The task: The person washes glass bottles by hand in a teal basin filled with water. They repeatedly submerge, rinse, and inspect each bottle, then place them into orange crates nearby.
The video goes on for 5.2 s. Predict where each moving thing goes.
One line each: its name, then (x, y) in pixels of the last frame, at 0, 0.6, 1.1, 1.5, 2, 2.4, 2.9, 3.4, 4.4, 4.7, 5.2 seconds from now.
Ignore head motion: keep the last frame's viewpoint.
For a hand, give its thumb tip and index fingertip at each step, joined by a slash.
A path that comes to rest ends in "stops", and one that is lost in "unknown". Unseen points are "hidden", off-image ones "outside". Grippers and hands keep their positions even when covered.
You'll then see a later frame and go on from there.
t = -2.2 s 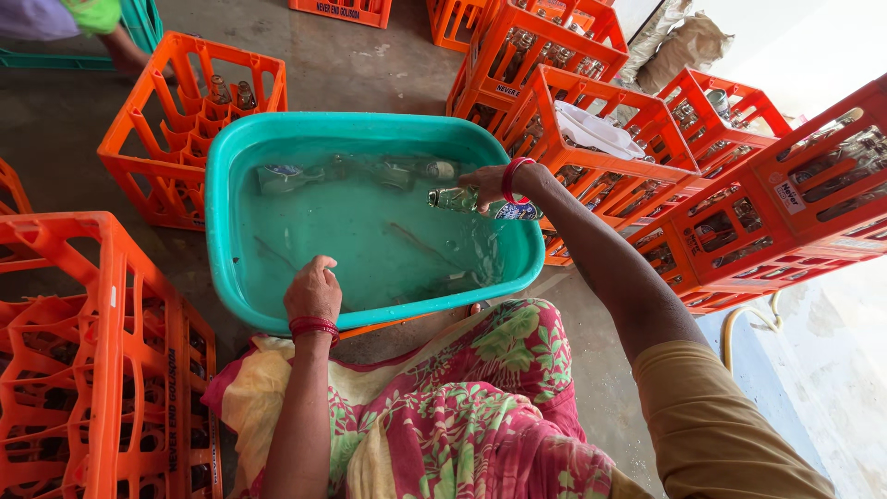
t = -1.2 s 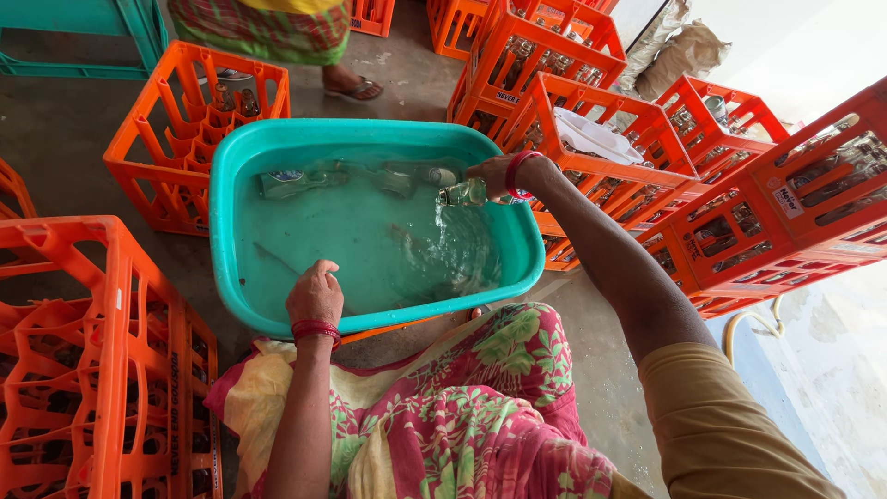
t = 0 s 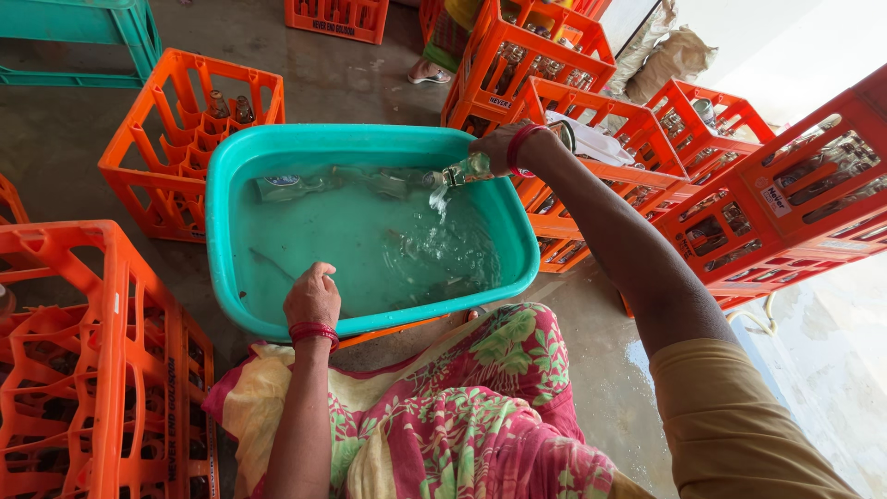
clear glass soda bottle with blue and white label: (506, 157) (511, 145) (515, 137) (512, 130) (483, 124) (409, 217) (389, 270) (395, 269) stops
left hand: (322, 277)/(328, 269) (321, 275)/(327, 267) (320, 276)/(326, 268) (321, 276)/(326, 268) (319, 275)/(325, 267) (303, 282)/(299, 266) (328, 287)/(326, 275) stops
right hand: (496, 175)/(474, 156) (500, 162)/(476, 145) (494, 159)/(477, 138) (494, 152)/(474, 139) (462, 138)/(439, 134) (408, 230)/(386, 199) (387, 281)/(378, 257) (391, 279)/(385, 254) stops

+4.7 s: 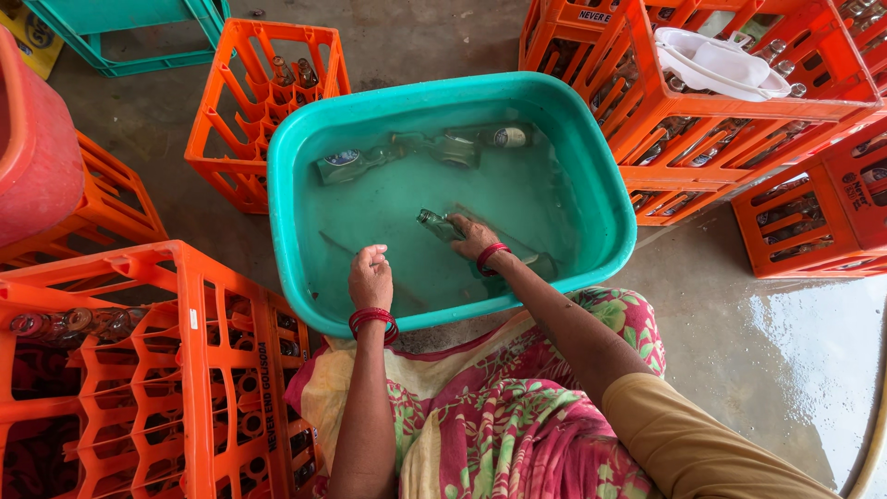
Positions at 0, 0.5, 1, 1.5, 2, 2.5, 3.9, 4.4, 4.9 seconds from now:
clear glass soda bottle with blue and white label: (456, 233) (456, 234) (457, 236) (448, 238) (418, 111) (477, 138) (561, 160) (560, 152) (558, 145)
left hand: (383, 263)/(382, 249) (385, 262)/(385, 249) (410, 282)/(400, 272) (415, 283)/(403, 269) (410, 274)/(403, 261) (415, 268)/(409, 255) (416, 260)/(410, 247) (411, 256)/(409, 244) (392, 240)/(398, 229)
right hand: (455, 246)/(448, 217) (455, 246)/(446, 217) (455, 248)/(446, 218) (444, 249)/(436, 224) (422, 119)/(425, 86) (471, 136)/(462, 87) (563, 172)/(520, 141) (565, 165)/(516, 138) (582, 155)/(519, 140)

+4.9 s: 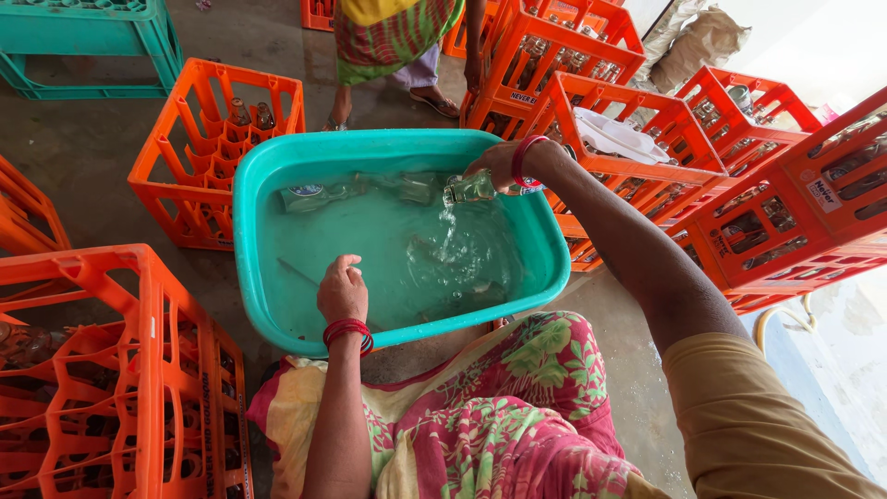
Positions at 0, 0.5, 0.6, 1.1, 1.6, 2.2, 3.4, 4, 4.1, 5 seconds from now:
clear glass soda bottle with blue and white label: (496, 184) (511, 165) (515, 160) (516, 149) (514, 138) (489, 147) (470, 220) (489, 212) (491, 211) (476, 205)
left hand: (348, 268)/(354, 259) (349, 268)/(354, 258) (349, 267)/(354, 257) (350, 269)/(355, 259) (351, 268)/(355, 258) (360, 265)/(361, 253) (384, 289)/(381, 266) (388, 300)/(392, 283) (388, 298)/(392, 282) (475, 271)/(471, 240)
right hand: (516, 191)/(464, 181) (500, 181)/(465, 172) (497, 180)/(469, 167) (485, 185)/(471, 161) (488, 172)/(469, 153) (488, 159)/(449, 130) (459, 228)/(443, 198) (486, 226)/(460, 199) (491, 224)/(463, 199) (491, 200)/(459, 154)

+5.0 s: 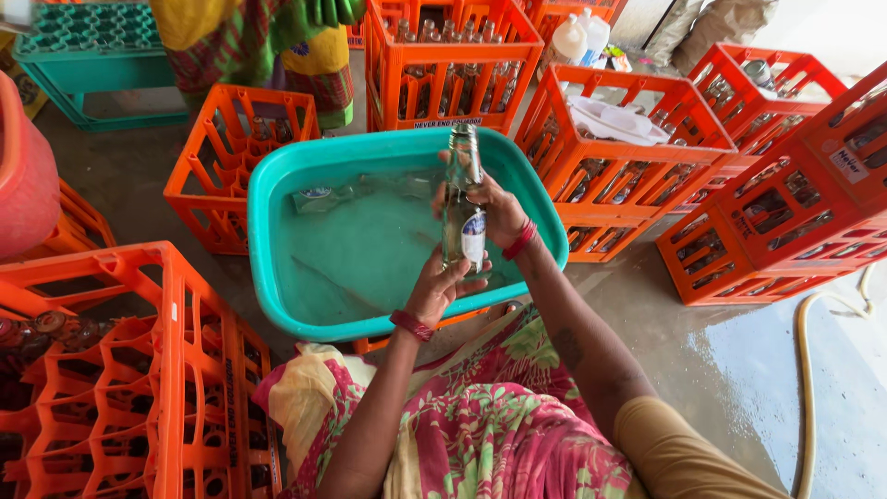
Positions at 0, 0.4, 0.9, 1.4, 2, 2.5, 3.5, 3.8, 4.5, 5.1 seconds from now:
clear glass soda bottle with blue and white label: (464, 201) (447, 206) (474, 224) (485, 221) (491, 217) (491, 215) (469, 223) (434, 250) (379, 259) (393, 237)
left hand: (464, 265)/(464, 235) (463, 271)/(434, 237) (372, 287)/(374, 268) (373, 287)/(375, 271) (377, 288)/(379, 273) (378, 288)/(381, 272) (409, 257)/(408, 240) (394, 234)/(401, 231) (352, 245)/(350, 252) (347, 225)/(348, 210)
right hand: (474, 196)/(447, 153) (434, 208)/(440, 182) (469, 227)/(456, 208) (477, 224)/(468, 200) (482, 220)/(476, 198) (480, 217)/(472, 201) (449, 219)/(449, 226) (422, 247)/(419, 235) (417, 231)/(405, 229) (433, 266)/(422, 223)

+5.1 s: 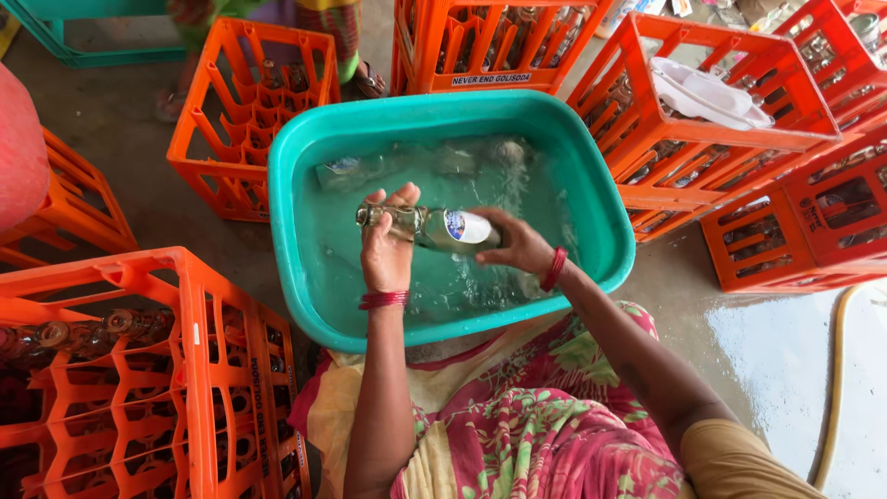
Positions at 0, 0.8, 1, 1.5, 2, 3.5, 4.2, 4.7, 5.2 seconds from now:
clear glass soda bottle with blue and white label: (431, 227) (454, 218) (456, 218) (461, 215) (468, 207) (474, 224) (470, 227) (448, 246) (458, 243)
left hand: (380, 216)/(380, 195) (407, 221)/(402, 199) (407, 222)/(404, 196) (405, 226)/(411, 193) (408, 216)/(427, 187) (439, 214)/(430, 181) (456, 207)/(435, 195) (423, 231)/(397, 218) (378, 277)/(375, 265)
right hand: (476, 260)/(464, 210) (496, 242)/(504, 190) (501, 241)/(505, 191) (515, 233)/(511, 191) (523, 234)/(510, 178) (536, 207)/(508, 239) (519, 237)/(505, 214) (451, 261)/(446, 231) (465, 261)/(451, 239)

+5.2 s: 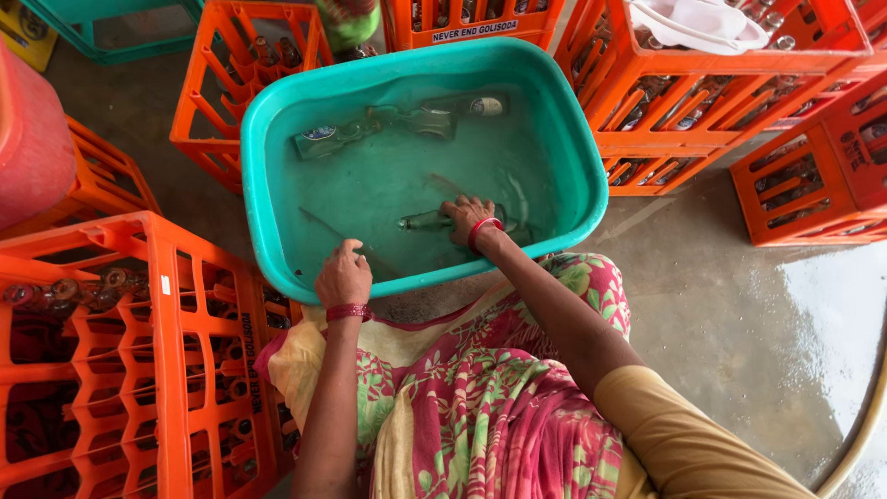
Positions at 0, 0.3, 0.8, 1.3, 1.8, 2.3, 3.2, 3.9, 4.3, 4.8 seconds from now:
clear glass soda bottle with blue and white label: (450, 218) (451, 223) (452, 221) (457, 219) (456, 221) (457, 221) (454, 218) (466, 82) (524, 126) (567, 137)
right hand: (457, 236)/(444, 214) (461, 236)/(446, 218) (459, 238)/(448, 215) (460, 236)/(449, 213) (462, 240)/(449, 217) (463, 237)/(448, 215) (446, 229)/(442, 211) (464, 87)/(464, 61) (516, 136)/(510, 93) (569, 155)/(552, 122)

